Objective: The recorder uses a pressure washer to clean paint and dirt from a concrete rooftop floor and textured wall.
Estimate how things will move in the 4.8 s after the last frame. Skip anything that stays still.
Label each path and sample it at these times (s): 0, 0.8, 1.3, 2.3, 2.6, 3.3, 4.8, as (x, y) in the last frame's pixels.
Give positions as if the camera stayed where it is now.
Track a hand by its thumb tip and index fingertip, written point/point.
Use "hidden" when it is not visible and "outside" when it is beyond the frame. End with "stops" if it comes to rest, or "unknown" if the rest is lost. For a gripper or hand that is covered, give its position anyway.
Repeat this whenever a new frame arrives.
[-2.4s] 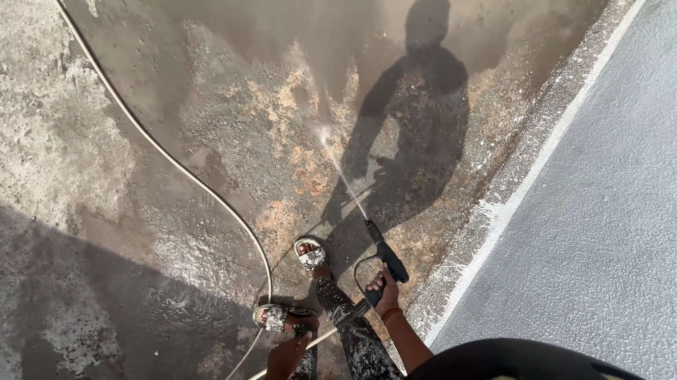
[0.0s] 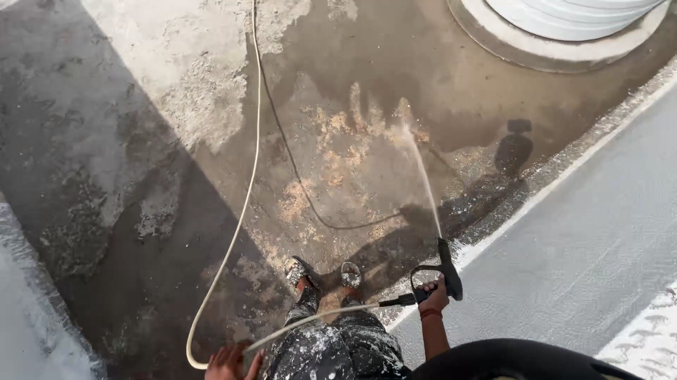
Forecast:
black pressure washer spray gun: (449, 273) (196, 370) outside outside outside outside outside
white pressure washer hose: (239, 225) (216, 259) (49, 339) outside stops
left hand: (263, 351)/(254, 340) (199, 366)/(219, 350) outside outside outside outside outside
right hand: (445, 273)/(438, 283) (219, 363)/(224, 359) outside (96, 370)/(107, 368) (62, 375)/outside outside outside

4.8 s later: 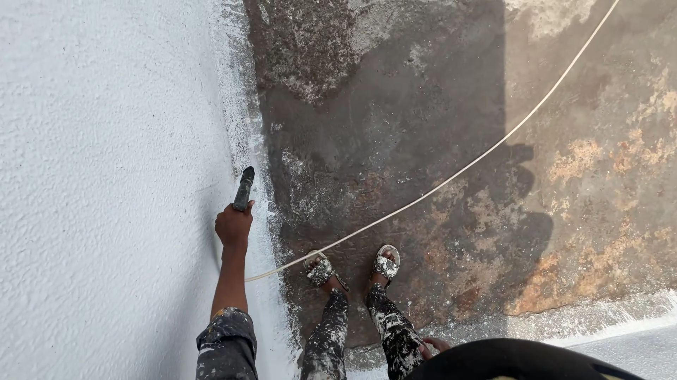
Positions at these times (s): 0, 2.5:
black pressure washer spray gun: (243, 193) (276, 162)
left hand: (254, 200)/(239, 214) (282, 171)/(267, 179)
right hand: (426, 346)/(429, 341) (356, 338)/(375, 327)

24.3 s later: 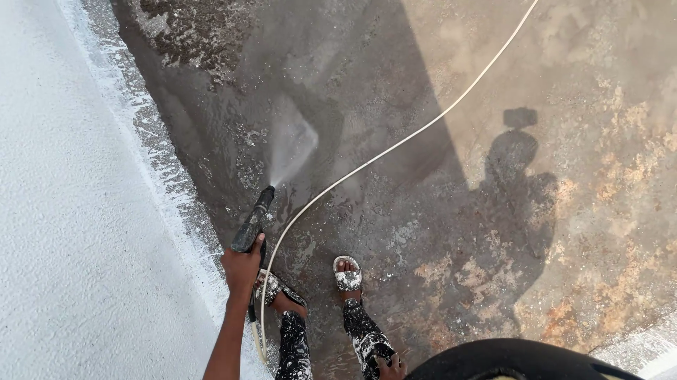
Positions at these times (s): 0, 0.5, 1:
black pressure washer spray gun: (252, 225) (301, 132) (292, 179)
left hand: (263, 236)/(252, 246) (313, 146)/(301, 159) (306, 196)/(290, 211)

